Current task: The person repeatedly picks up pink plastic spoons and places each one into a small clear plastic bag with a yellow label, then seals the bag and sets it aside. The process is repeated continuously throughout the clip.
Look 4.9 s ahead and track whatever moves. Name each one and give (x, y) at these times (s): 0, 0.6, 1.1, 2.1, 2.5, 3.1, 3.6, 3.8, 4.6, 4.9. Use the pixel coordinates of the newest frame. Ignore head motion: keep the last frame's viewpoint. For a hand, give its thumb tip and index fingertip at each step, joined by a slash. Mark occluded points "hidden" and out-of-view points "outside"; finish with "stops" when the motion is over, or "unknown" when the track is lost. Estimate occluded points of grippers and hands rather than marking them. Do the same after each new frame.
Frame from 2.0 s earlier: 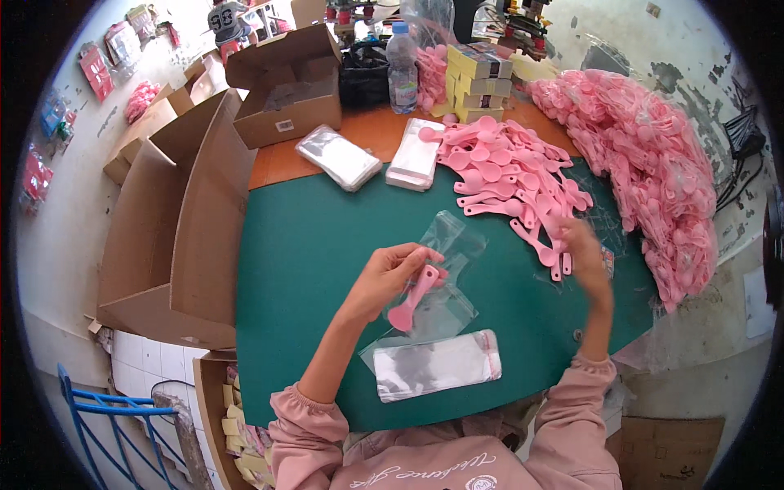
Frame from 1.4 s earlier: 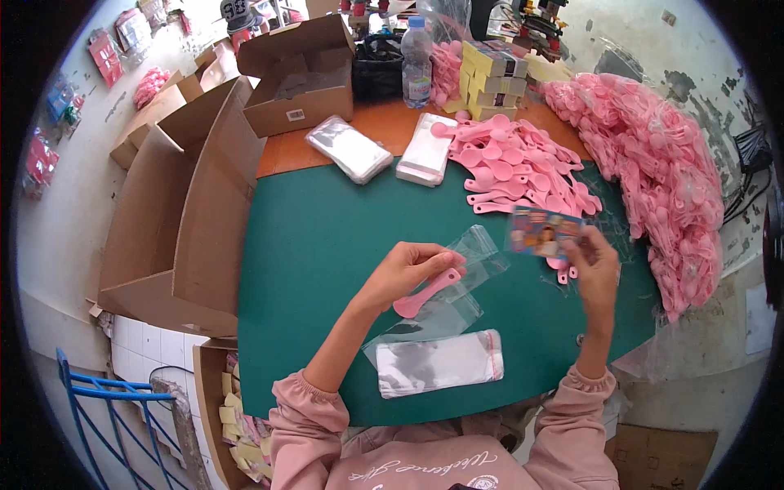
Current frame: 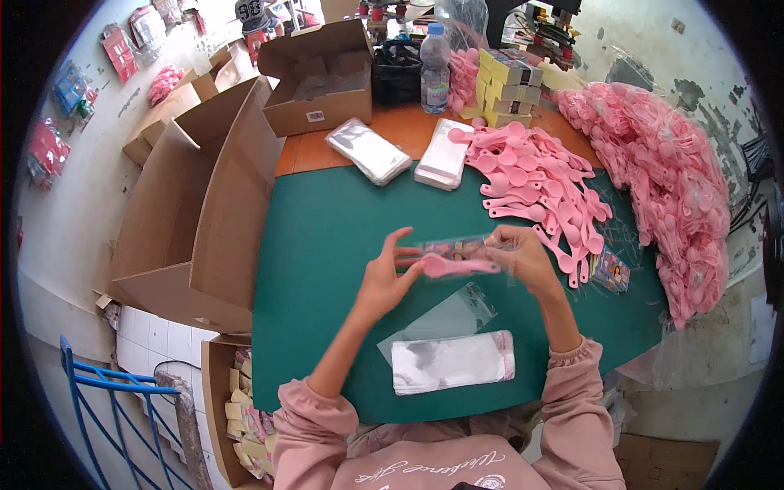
pink plastic spoon: (457, 266) hidden hidden (453, 261) (458, 267) (451, 269) (423, 276) hidden hidden hidden
clear plastic bag: (463, 257) (443, 248) (441, 248) (445, 255) (447, 263) (436, 252) (415, 254) (395, 240) stops
printed card with yellow back: (457, 251) (445, 240) (441, 239) (444, 239) (444, 247) (436, 247) (416, 249) (398, 239) stops
pink plastic spoon: (555, 249) (555, 249) (555, 249) (555, 249) (555, 249) (555, 249) (555, 249) (549, 243) (490, 250) (478, 262)
clear plastic bag: (441, 321) (441, 321) (441, 321) (441, 321) (441, 321) (441, 321) (441, 321) (441, 321) (441, 300) (435, 313)
left hand: (429, 271)/(423, 243) (420, 278)/(409, 262) (425, 281)/(416, 260) (420, 280)/(432, 275) (436, 290)/(434, 281) (430, 283)/(421, 280) (399, 277)/(401, 258) (415, 282)/(411, 261) (444, 289)/(441, 282) (445, 290)/(444, 279)
right hand: (484, 252)/(484, 248) (435, 304)/(439, 291) (434, 299)/(439, 294) (462, 284)/(463, 270) (467, 286)/(471, 279) (461, 272)/(469, 268) (499, 251)/(501, 240) (547, 239)/(551, 234) (513, 234)/(518, 219) (499, 245)/(504, 229)

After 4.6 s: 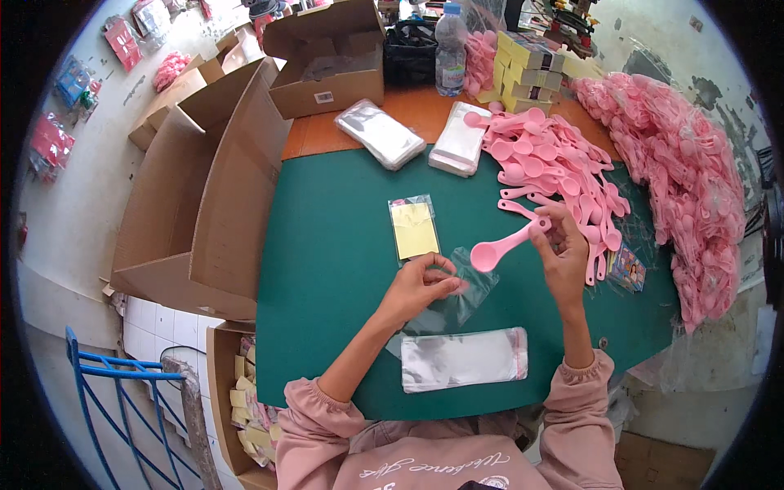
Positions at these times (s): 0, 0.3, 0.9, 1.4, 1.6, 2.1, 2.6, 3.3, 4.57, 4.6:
pink plastic spoon: (508, 244) (495, 256) (486, 266) (479, 267) (471, 277) (409, 257) (417, 304) (418, 303) hidden hidden
clear plastic bag: (454, 294) (446, 309) (449, 305) (465, 283) (470, 288) (452, 264) (449, 284) (425, 291) (482, 253) (480, 253)
printed card with yellow back: hidden hidden hidden (628, 273) (628, 273) (625, 267) (564, 250) (489, 269) (480, 223) (479, 223)
left hand: (457, 282)/(454, 274) (459, 284)/(457, 271) (460, 280)/(460, 265) (462, 263)/(478, 279) (464, 263)/(481, 275) (374, 232)/(409, 239) (443, 265)/(454, 276) (445, 262)/(453, 270) (448, 263)/(445, 242) (447, 264)/(443, 244)
right hand: (532, 228)/(537, 212) (517, 239)/(523, 222) (504, 251)/(510, 233) (507, 258)/(510, 237) (503, 280)/(505, 247) (637, 267)/(645, 267) (597, 244)/(600, 236) (525, 254)/(534, 247) (493, 262)/(497, 240) (488, 273)/(490, 251)

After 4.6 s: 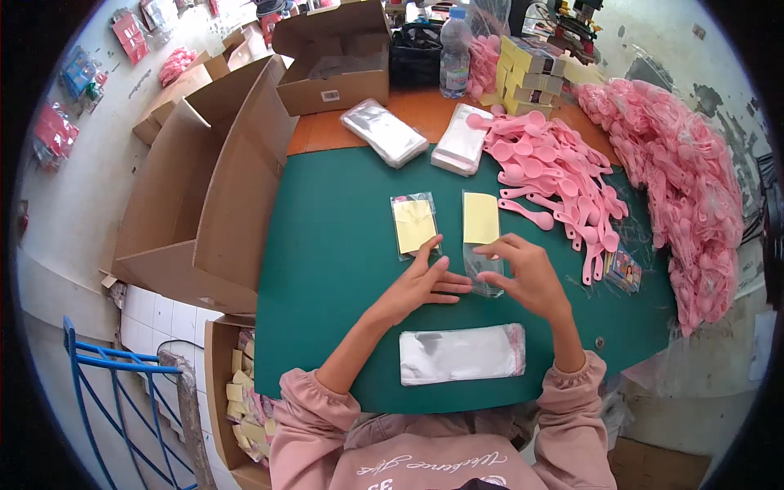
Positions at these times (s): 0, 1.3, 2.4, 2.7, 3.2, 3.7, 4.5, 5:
pink plastic spoon: hidden (490, 261) (485, 266) (484, 272) (479, 271) (477, 272) hidden hidden
clear plastic bag: (483, 243) (483, 250) (480, 256) (473, 243) (467, 238) (466, 238) (420, 218) (412, 219)
printed card with yellow back: (481, 218) (484, 230) (480, 233) (472, 235) (465, 235) (464, 234) (421, 212) (413, 215)
pink plastic spoon: (527, 213) (527, 213) (527, 213) (527, 213) (527, 213) (527, 213) (522, 210) (526, 235)
clear plastic bag: hidden hidden hidden hidden hidden (467, 353) (467, 353) (477, 332)
left hand: (449, 259)/(445, 241) (466, 279)/(475, 264) (455, 279)/(458, 267) (459, 283)/(455, 274) (458, 276)/(450, 275) (452, 276)/(442, 274) (412, 258)/(409, 238) (472, 319)/(470, 309)
right hand: (489, 269)/(491, 248) (652, 204)/(657, 193) (494, 280)/(495, 268) (490, 286)/(492, 280) (489, 272)/(492, 272) (485, 275)/(485, 263) (517, 221)/(517, 202) (537, 216)/(541, 201)

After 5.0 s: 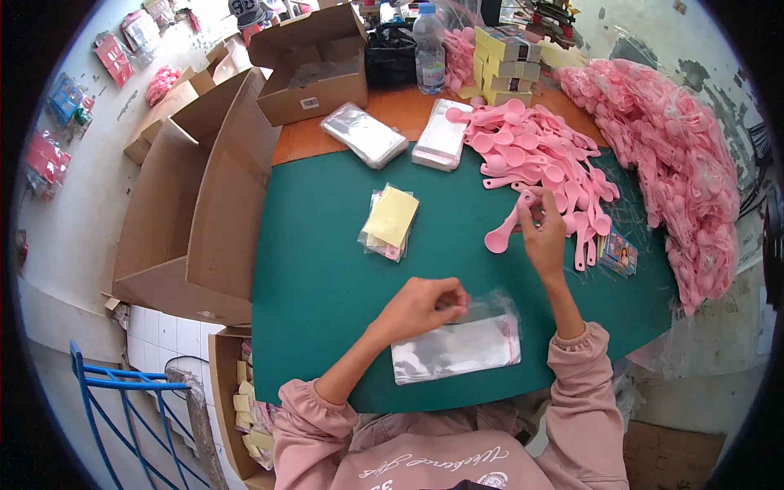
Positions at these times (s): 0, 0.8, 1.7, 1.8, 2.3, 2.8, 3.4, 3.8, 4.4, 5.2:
pink plastic spoon: (508, 224) (479, 243) (431, 291) (418, 288) (395, 283) (405, 287) (438, 294) (475, 241) hidden hidden
clear plastic bag: (466, 326) (446, 298) (450, 270) (434, 249) (417, 255) (424, 267) (451, 284) (487, 235) (456, 226) (453, 237)
printed card with yellow back: (619, 254) (619, 254) (619, 254) (619, 254) (627, 254) (480, 246) (458, 273) (479, 228) (456, 213) (452, 229)
left hand: (461, 314)/(459, 304) (444, 274)/(441, 263) (439, 241)/(458, 255) (423, 234)/(443, 247) (411, 234)/(425, 247) (432, 245)/(441, 256) (433, 280)/(439, 246) (423, 252)/(419, 233) (434, 266)/(431, 242) (438, 264)/(438, 240)
right hand: (519, 204)/(522, 189) (503, 224)/(509, 213) (502, 267)/(470, 254) (548, 239)/(525, 224) (647, 247)/(651, 250) (512, 225)/(516, 220) (472, 271)/(481, 261) (500, 236)/(501, 226) (445, 280)/(448, 267) (446, 296)/(451, 288)

